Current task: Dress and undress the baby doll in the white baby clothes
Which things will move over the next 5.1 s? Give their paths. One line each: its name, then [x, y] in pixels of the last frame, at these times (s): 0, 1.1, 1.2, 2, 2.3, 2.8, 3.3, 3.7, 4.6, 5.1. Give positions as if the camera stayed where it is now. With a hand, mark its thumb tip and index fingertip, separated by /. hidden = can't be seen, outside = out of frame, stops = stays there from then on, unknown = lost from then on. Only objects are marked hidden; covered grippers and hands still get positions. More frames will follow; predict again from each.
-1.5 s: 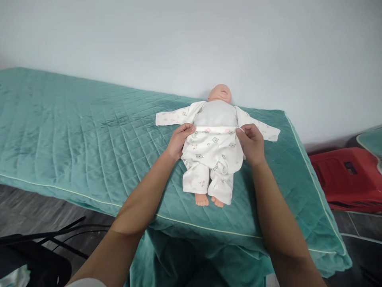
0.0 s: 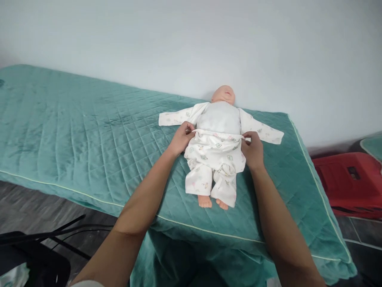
white patterned baby pants: [214, 163] [217, 164] [218, 164] [215, 165] [217, 163] [215, 163] [215, 164] [216, 155] stops
left hand: [196, 134]/[194, 132] [201, 137]/[204, 133] [202, 136]/[205, 133] [200, 139]/[208, 134] [200, 135]/[203, 134] [200, 131]/[198, 127] [210, 135]/[204, 133] [206, 114]/[201, 118] [197, 122]/[197, 122] [201, 129]/[202, 126]
right hand: [241, 141]/[242, 138] [235, 140]/[235, 133] [237, 138]/[236, 133] [239, 142]/[243, 149] [238, 139]/[240, 139] [241, 136]/[242, 135] [231, 140]/[238, 140] [235, 121]/[240, 125] [239, 134]/[240, 133] [236, 140]/[237, 136]

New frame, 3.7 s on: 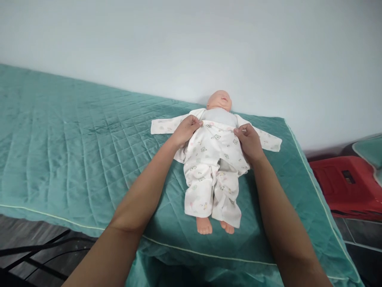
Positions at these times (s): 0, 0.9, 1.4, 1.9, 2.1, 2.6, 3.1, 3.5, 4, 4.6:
left hand: [203, 122]/[198, 126] [194, 130]/[193, 130] [198, 138]/[199, 134] [198, 132]/[199, 129] [196, 135]/[199, 130] [200, 131]/[198, 132] [197, 141]/[198, 134] [194, 137]/[194, 135] [199, 143]/[204, 138] [205, 136]/[208, 131]
right hand: [234, 130]/[239, 133] [238, 143]/[239, 142] [235, 149]/[236, 144] [237, 142]/[238, 138] [240, 142]/[238, 137] [234, 145]/[237, 140] [231, 144]/[234, 141] [234, 143]/[236, 138] [233, 146]/[232, 145] [233, 139]/[230, 137]

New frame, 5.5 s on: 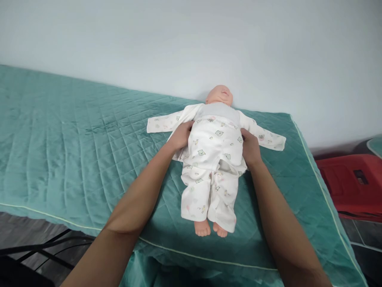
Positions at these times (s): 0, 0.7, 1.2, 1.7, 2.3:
left hand: [200, 133]/[205, 131] [206, 123]/[208, 121] [209, 125]/[204, 126] [209, 112]/[205, 115] [206, 113]/[204, 115]
right hand: [238, 136]/[235, 141] [232, 131]/[232, 128] [226, 132]/[230, 131] [226, 119]/[231, 124] [227, 118]/[231, 124]

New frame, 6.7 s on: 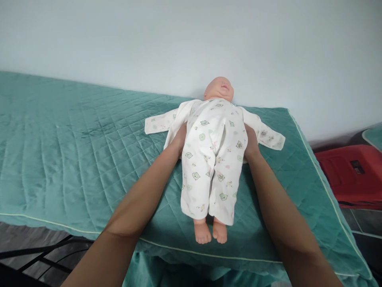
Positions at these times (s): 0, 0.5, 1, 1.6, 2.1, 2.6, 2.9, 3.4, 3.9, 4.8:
white patterned baby pants: [214, 157] [215, 155] [215, 155] [214, 161] [223, 185] [220, 164] [225, 178] [226, 184] [219, 175] [214, 170]

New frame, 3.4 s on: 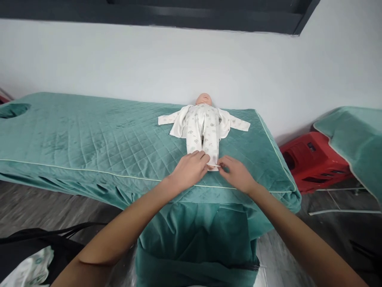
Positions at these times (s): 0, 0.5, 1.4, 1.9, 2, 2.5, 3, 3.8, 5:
left hand: [204, 164]/[205, 165] [195, 167]/[191, 167] [184, 157]/[186, 158] [189, 139]/[193, 137] [191, 139]/[194, 137] [196, 138]/[197, 134] [191, 139]/[192, 140] [185, 141]/[190, 143] [171, 127]/[170, 130]
right hand: [220, 168]/[218, 169] [201, 165]/[197, 160] [198, 163]/[194, 165] [214, 141]/[210, 137] [214, 142]/[210, 138] [212, 140]/[206, 136] [211, 142]/[207, 140] [227, 142]/[221, 141] [225, 137]/[229, 139]

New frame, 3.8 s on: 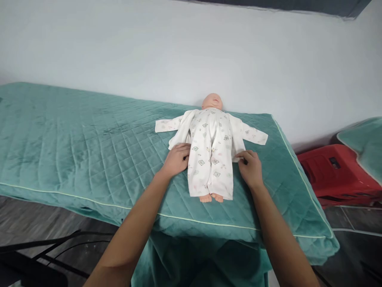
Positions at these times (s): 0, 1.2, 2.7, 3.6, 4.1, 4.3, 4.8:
white long-sleeved baby shirt: [209, 131] [209, 133] [212, 138] stops
left hand: [189, 156]/[195, 158] [171, 139]/[171, 141] [207, 108]/[212, 107] [209, 108]/[211, 107] [209, 109]/[211, 106] [210, 108]/[212, 106] [207, 111]/[214, 110]
right hand: [242, 160]/[235, 159] [239, 152]/[243, 154] [217, 111]/[222, 116] [216, 105]/[213, 106] [212, 110]/[212, 109] [212, 112]/[212, 110] [215, 113]/[213, 111]

